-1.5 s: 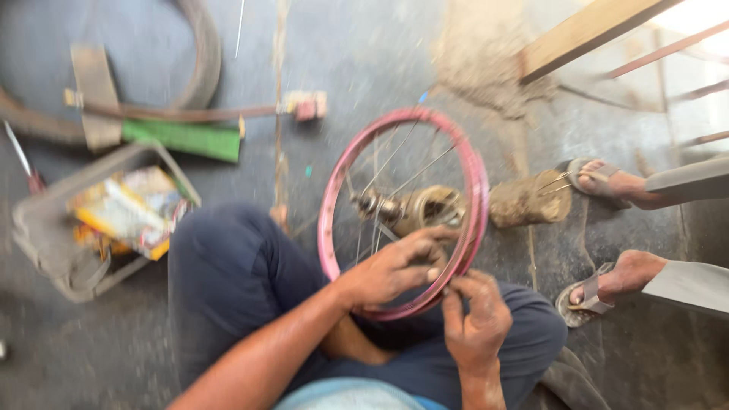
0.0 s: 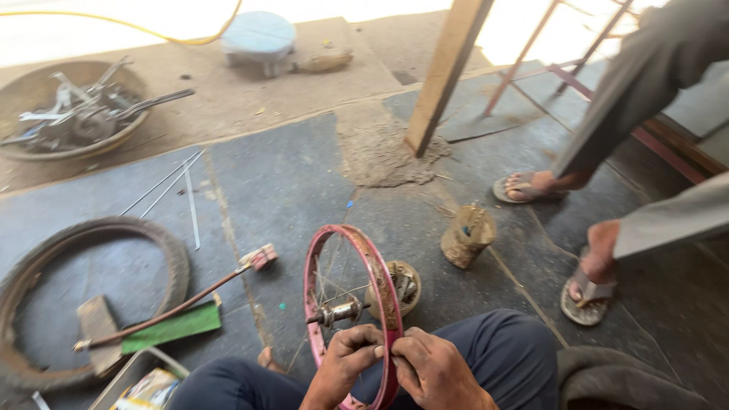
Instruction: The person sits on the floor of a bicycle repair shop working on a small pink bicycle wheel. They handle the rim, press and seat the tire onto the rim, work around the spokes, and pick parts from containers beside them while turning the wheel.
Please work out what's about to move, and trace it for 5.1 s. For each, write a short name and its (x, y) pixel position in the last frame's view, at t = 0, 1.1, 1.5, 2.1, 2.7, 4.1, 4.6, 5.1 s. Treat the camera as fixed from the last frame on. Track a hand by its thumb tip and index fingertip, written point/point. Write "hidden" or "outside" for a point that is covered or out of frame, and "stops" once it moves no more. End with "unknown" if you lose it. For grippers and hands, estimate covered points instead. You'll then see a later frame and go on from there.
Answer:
left hand: (383, 350)/(386, 351) (385, 351)/(388, 350) (384, 351)/(389, 348) (383, 347)/(388, 345) (384, 352)/(388, 350) (381, 345)/(381, 332) (384, 360)/(390, 353) (382, 351)/(391, 351)

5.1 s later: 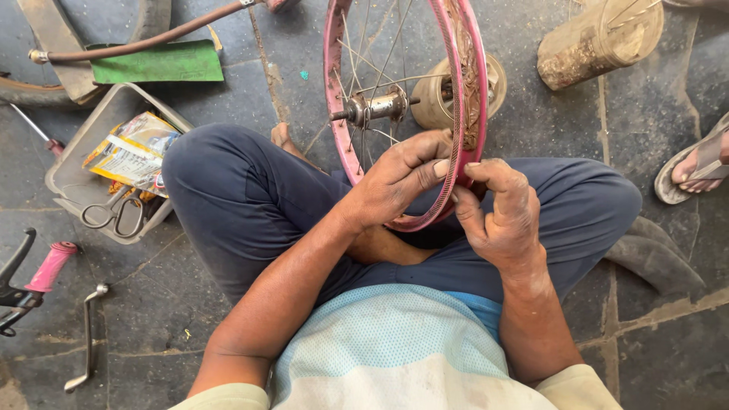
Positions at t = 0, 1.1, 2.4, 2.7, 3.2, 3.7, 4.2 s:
small pink spoked bicycle wheel: (404, 105) (423, 81) (409, 94) (373, 88) (387, 80) (378, 81) (385, 79)
left hand: (448, 167)/(455, 170) (391, 158)/(369, 160) (419, 152)/(428, 164) (395, 136)/(407, 143) (410, 138)/(416, 145) (402, 133)/(413, 138) (402, 134)/(414, 131)
right hand: (454, 186)/(475, 170) (488, 166)/(520, 146) (499, 157)/(530, 111) (485, 103)/(483, 94) (449, 99)/(457, 94) (434, 107)/(430, 95) (456, 114)/(456, 82)

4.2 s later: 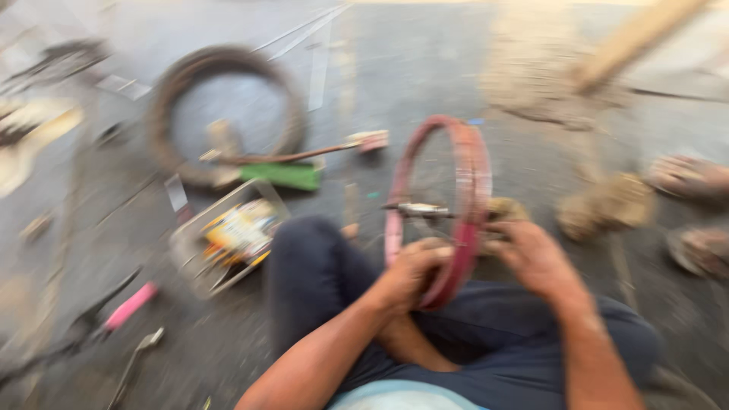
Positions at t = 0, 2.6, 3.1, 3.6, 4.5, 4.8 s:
small pink spoked bicycle wheel: (439, 211) hidden hidden (467, 218) (484, 209) (483, 221)

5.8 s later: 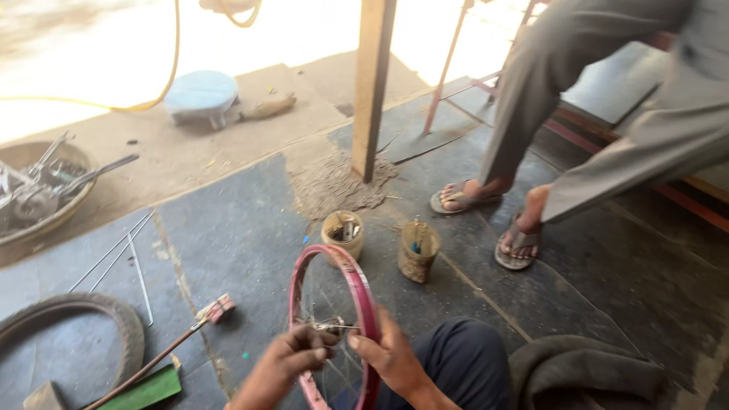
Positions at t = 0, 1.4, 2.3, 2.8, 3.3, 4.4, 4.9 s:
small pink spoked bicycle wheel: (334, 330) (319, 345) (325, 334) (353, 343) (369, 356) (379, 353) (377, 350)
left hand: (315, 349)/(318, 343) (324, 350)/(337, 339) (350, 359)/(355, 357) (393, 371)/(396, 375) (412, 381)/(412, 395) (414, 396)/(415, 395) (411, 395)/(413, 395)
right hand: (355, 341)/(357, 313) (369, 359)/(365, 357) (390, 338)/(390, 330) (437, 359)/(437, 353) outside outside outside

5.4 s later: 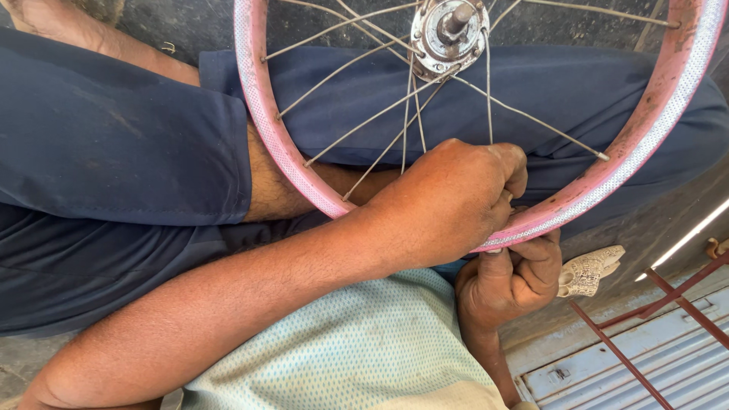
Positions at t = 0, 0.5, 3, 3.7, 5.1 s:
small pink spoked bicycle wheel: (474, 48) (474, 46) outside (453, 23) hidden
left hand: (508, 206)/(507, 198) (506, 206)/(505, 200) (457, 120)/(451, 113) (483, 173)/(471, 169) unknown
right hand: (493, 232)/(506, 237) (494, 229)/(507, 236) (450, 132)/(455, 136) (460, 123)/(464, 130) unknown

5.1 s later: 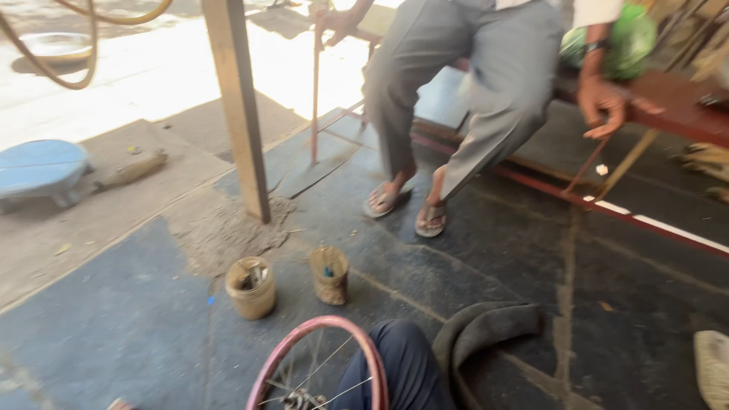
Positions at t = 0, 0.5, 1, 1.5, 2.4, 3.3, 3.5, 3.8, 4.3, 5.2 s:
small pink spoked bicycle wheel: hidden hidden (317, 385) outside (311, 404) stops

